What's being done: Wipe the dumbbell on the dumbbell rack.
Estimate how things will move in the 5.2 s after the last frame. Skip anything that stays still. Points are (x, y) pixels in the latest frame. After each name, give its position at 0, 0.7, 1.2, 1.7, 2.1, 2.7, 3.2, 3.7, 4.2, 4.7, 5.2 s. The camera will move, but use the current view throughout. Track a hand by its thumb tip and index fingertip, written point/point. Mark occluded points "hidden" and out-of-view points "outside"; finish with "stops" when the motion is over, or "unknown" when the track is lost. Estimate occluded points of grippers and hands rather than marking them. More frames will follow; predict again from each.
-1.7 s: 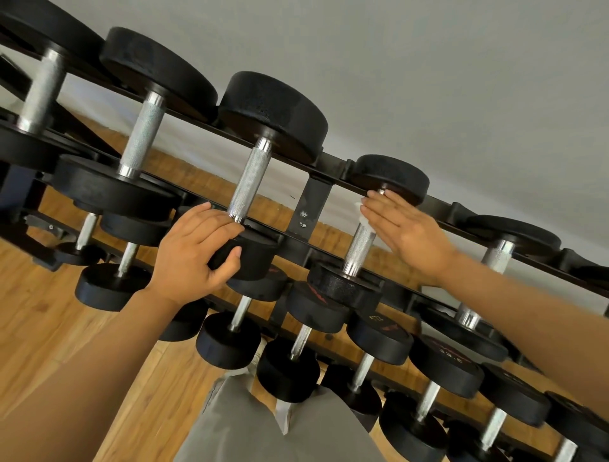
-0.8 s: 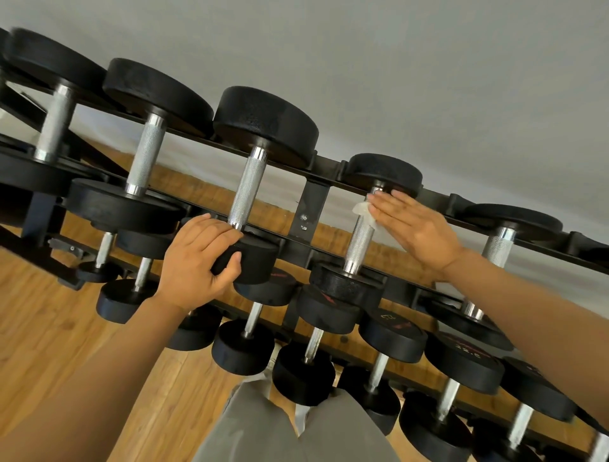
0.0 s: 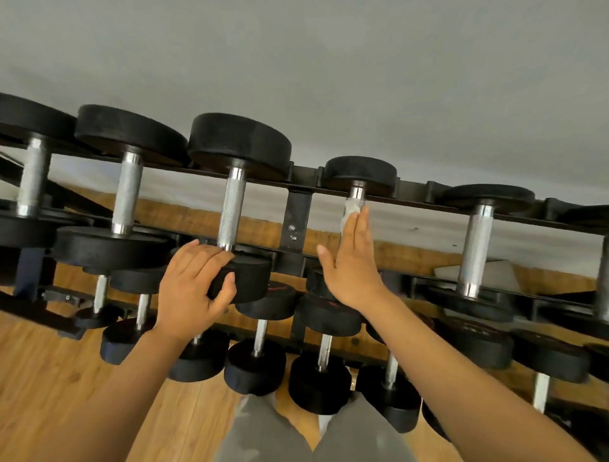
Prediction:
white wet wipe: (351, 210) (355, 205) (361, 229) (362, 238) (363, 239) (361, 242) (361, 242) (354, 225) (345, 240) (351, 167) (360, 176)
left hand: (231, 268)/(227, 254) (255, 189)/(268, 150) (260, 177)/(270, 139) (259, 172)/(269, 139) (257, 174)/(268, 142) (256, 174)/(266, 143) (257, 173)/(267, 143) (258, 172)/(267, 143) (262, 169)/(269, 142) (263, 166)/(270, 143) (261, 163)/(270, 142)
right hand: (321, 243)/(357, 208) (314, 217)/(363, 210) (311, 220)/(365, 232) (319, 225)/(371, 241) (316, 234)/(371, 247) (318, 228)/(362, 247) (322, 241)/(365, 247) (326, 231)/(369, 224) (348, 247)/(356, 224) (369, 192)/(359, 155) (386, 198)/(365, 155)

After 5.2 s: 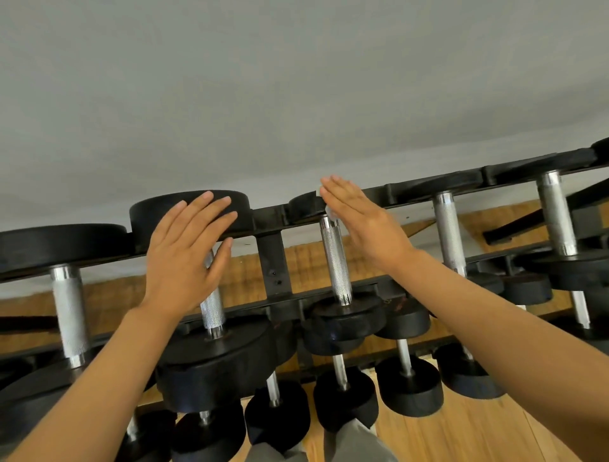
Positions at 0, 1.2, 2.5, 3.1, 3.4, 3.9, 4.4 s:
white wet wipe: (327, 206) (314, 194) (459, 185) (442, 178) (442, 178) (451, 169) (441, 172)
left hand: (227, 231)/(227, 206) (226, 232)/(229, 208) (403, 232)/(391, 200) (434, 218)/(418, 190) (429, 215)/(418, 190) (431, 216)/(419, 190) (435, 216)/(420, 188)
right hand: (358, 217)/(327, 185) (345, 217)/(324, 192) (477, 200)/(467, 182) (472, 193)/(452, 176) (490, 189)/(456, 180) (493, 183)/(463, 170) (476, 185)/(454, 168)

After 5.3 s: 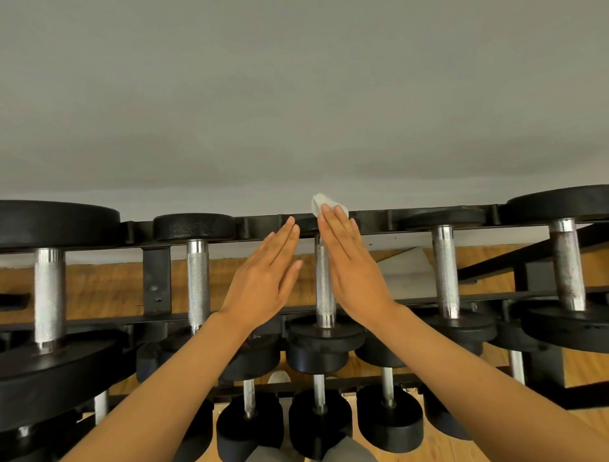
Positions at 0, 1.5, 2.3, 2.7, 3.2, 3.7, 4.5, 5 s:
white wet wipe: (325, 204) (307, 265) (309, 259) (311, 259) (314, 264) (313, 295) (318, 257) (327, 289)
left hand: (298, 260)/(292, 225) (281, 254)/(302, 221) (294, 258)/(304, 221) (293, 258)/(303, 220) (297, 258)/(303, 221) (292, 256)/(302, 220) (303, 267)/(303, 224) (294, 246)/(313, 217)
right hand: (334, 257)/(325, 215) (331, 294)/(315, 287) (327, 267)/(313, 252) (330, 264)/(311, 252) (334, 276)/(312, 262) (346, 292)/(318, 290) (330, 288)/(324, 253) (292, 326)/(339, 288)

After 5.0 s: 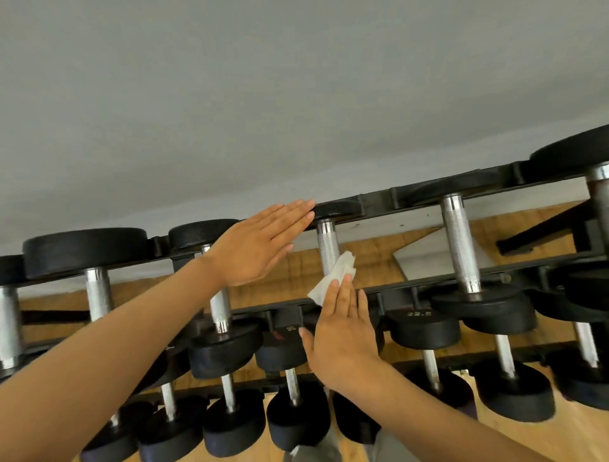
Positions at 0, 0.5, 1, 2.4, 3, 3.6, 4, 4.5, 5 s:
white wet wipe: (333, 276) (327, 243) (334, 257) (347, 275) (344, 268) (342, 260) (326, 261) (323, 269) (330, 321)
left hand: (292, 239)/(307, 208) (299, 220)/(325, 202) (301, 218)/(330, 203) (302, 218)/(328, 201) (303, 215)/(328, 200) (304, 225)/(325, 200) (301, 231)/(321, 201) (308, 236)/(320, 198) (311, 245)/(315, 201)
right hand: (303, 315)/(344, 274) (289, 261)/(332, 244) (294, 272)/(339, 258) (325, 263)/(353, 274) (312, 241)/(338, 235) (309, 268)/(348, 259) (329, 287)/(330, 251) (327, 276)/(326, 271) (328, 342)/(326, 329)

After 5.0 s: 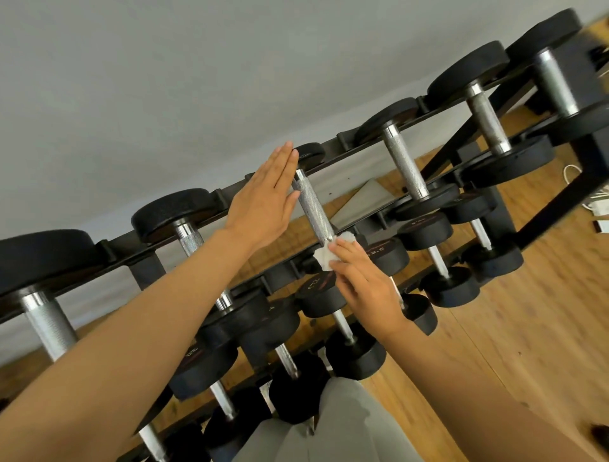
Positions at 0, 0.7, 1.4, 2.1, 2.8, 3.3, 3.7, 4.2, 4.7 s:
white wet wipe: (331, 252) (334, 246) (338, 243) (337, 251) (347, 242) (322, 255) (330, 254) (364, 236) (438, 202)
left hand: (296, 187)/(289, 146) (297, 187)/(289, 147) (298, 187)/(290, 146) (299, 188)/(288, 145) (301, 191)/(286, 148) (304, 190)/(286, 150) (306, 188)/(286, 148) (322, 195)/(299, 153) (394, 206)/(383, 177)
right hand: (335, 271)/(331, 260) (337, 259)/(339, 236) (343, 256)/(344, 236) (342, 270)/(343, 246) (351, 256)/(353, 236) (329, 271)/(324, 256) (337, 259)/(333, 245) (371, 240)/(367, 227) (449, 211)/(440, 199)

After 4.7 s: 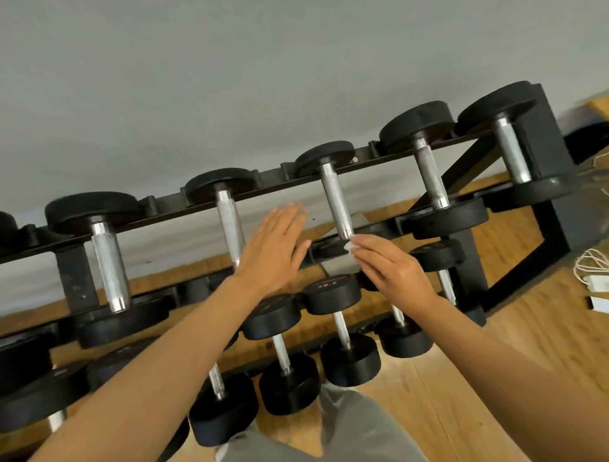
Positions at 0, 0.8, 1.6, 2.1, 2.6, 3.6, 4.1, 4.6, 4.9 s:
white wet wipe: (350, 246) (351, 244) (341, 244) hidden hidden hidden (327, 209) (333, 222) (322, 186)
left hand: (307, 242)/(303, 212) (336, 244)/(345, 216) (330, 241)/(343, 212) (328, 241)/(341, 212) (329, 242)/(340, 213) (329, 259)/(324, 239) (354, 270)/(338, 244) (351, 271)/(343, 244) (354, 271)/(343, 246)
right hand: (359, 256)/(352, 242) (374, 252)/(353, 242) (362, 253)/(341, 248) (352, 255)/(333, 250) (350, 254)/(332, 240) (333, 212)/(319, 207) (355, 219)/(331, 220) (358, 225)/(333, 224) (339, 188)/(320, 180)

